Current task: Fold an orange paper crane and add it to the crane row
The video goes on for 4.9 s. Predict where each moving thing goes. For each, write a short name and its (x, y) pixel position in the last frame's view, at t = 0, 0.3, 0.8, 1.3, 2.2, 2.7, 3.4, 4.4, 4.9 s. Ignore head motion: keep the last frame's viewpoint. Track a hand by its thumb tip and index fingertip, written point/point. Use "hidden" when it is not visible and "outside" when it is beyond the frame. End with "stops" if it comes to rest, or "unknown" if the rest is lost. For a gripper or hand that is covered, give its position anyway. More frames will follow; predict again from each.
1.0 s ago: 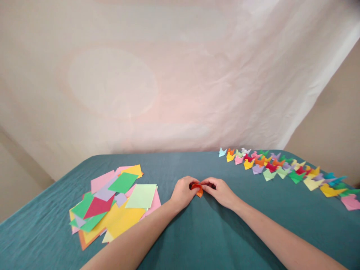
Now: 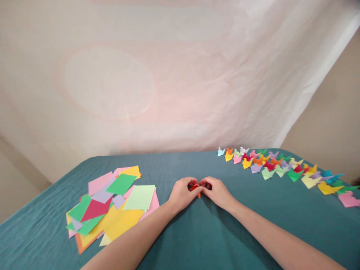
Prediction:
right hand: (201, 188)/(199, 187) (200, 187)/(199, 187) (200, 187)/(199, 187) (200, 187)/(199, 186) (201, 186)/(198, 187) (202, 186)/(199, 188) (207, 190)/(200, 190) (205, 196)/(199, 196) (205, 194)/(201, 193)

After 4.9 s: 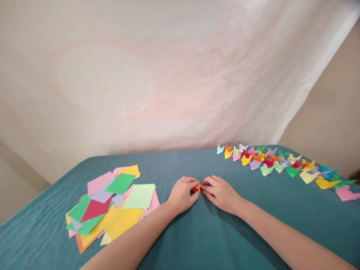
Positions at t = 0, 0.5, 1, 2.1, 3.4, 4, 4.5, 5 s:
left hand: (198, 191)/(203, 187) (198, 191)/(203, 186) (197, 192)/(203, 186) (193, 192)/(203, 186) (193, 192)/(202, 188) (191, 198)/(200, 189) (192, 200)/(201, 193) (195, 201)/(201, 192)

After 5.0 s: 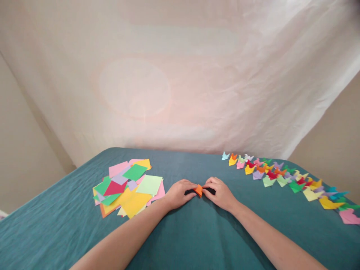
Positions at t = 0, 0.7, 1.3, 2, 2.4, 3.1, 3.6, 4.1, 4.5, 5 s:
left hand: (196, 195)/(202, 189) (196, 194)/(201, 190) (192, 190)/(199, 188) (194, 189)/(199, 187) (196, 189)/(199, 187) stops

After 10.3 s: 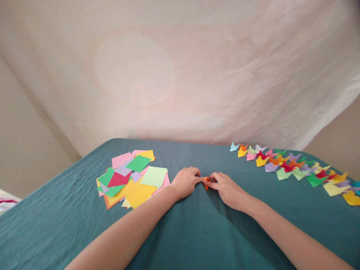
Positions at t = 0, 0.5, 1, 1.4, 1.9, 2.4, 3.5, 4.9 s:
left hand: (197, 181)/(205, 181) (197, 181)/(205, 182) (199, 182)/(203, 182) (200, 183)/(203, 182) (203, 187)/(207, 185) (199, 191)/(209, 191) (198, 191)/(208, 187) (196, 192)/(208, 193)
right hand: (215, 186)/(203, 185) (224, 192)/(203, 185) (226, 195)/(203, 187) (228, 200)/(203, 190) (228, 204)/(203, 192) (229, 204)/(209, 200) (222, 185)/(210, 182) (214, 187)/(204, 181)

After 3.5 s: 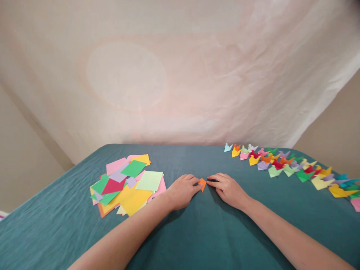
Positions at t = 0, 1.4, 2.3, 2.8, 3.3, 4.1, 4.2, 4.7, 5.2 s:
left hand: (194, 194)/(204, 189) (192, 195)/(203, 195) (194, 190)/(204, 187) (195, 189)/(205, 185) (196, 190)/(205, 185) (195, 188)/(203, 184) (194, 188)/(203, 183) (194, 185)/(203, 180) (193, 189)/(201, 186)
right hand: (217, 186)/(206, 184) (210, 189)/(199, 183) (205, 197)/(200, 189) (207, 204)/(200, 193) stops

